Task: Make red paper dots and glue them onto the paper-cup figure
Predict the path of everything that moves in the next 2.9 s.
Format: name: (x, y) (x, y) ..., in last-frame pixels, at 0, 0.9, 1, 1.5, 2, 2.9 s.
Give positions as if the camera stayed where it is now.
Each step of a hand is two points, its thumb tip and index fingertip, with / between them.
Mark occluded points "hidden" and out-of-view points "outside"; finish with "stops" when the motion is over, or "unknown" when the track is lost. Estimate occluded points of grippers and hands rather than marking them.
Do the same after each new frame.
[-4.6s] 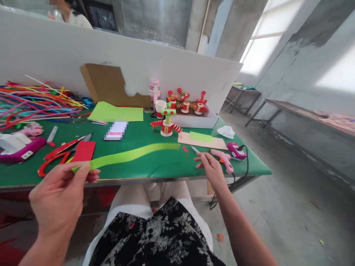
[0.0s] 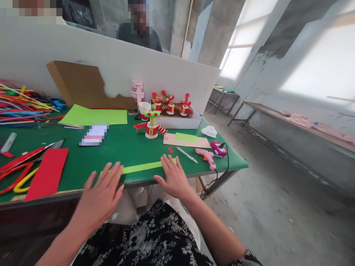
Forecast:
long lime-green paper strip: (143, 167) (143, 167) (143, 167) (143, 167) (127, 169) (134, 181)
left hand: (123, 185)/(125, 166) (122, 185)/(120, 169) (121, 184)/(120, 169) (118, 186)/(120, 171) (93, 185)/(99, 183) (127, 191)/(118, 190)
right hand: (152, 175)/(158, 158) (163, 172)/(165, 160) (165, 171)/(167, 160) (166, 170)/(168, 159) (166, 178)/(164, 167) (140, 182)/(142, 197)

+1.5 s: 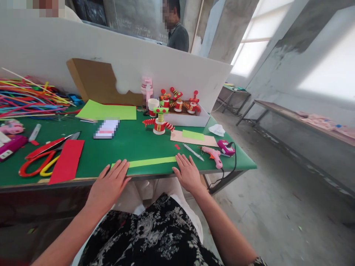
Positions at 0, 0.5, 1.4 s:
long lime-green paper strip: (147, 162) (137, 163) (143, 174)
left hand: (128, 177)/(130, 164) (107, 174)/(112, 173) (137, 183)/(128, 181)
right hand: (173, 166)/(175, 156) (173, 173)/(171, 163) (148, 176)/(149, 189)

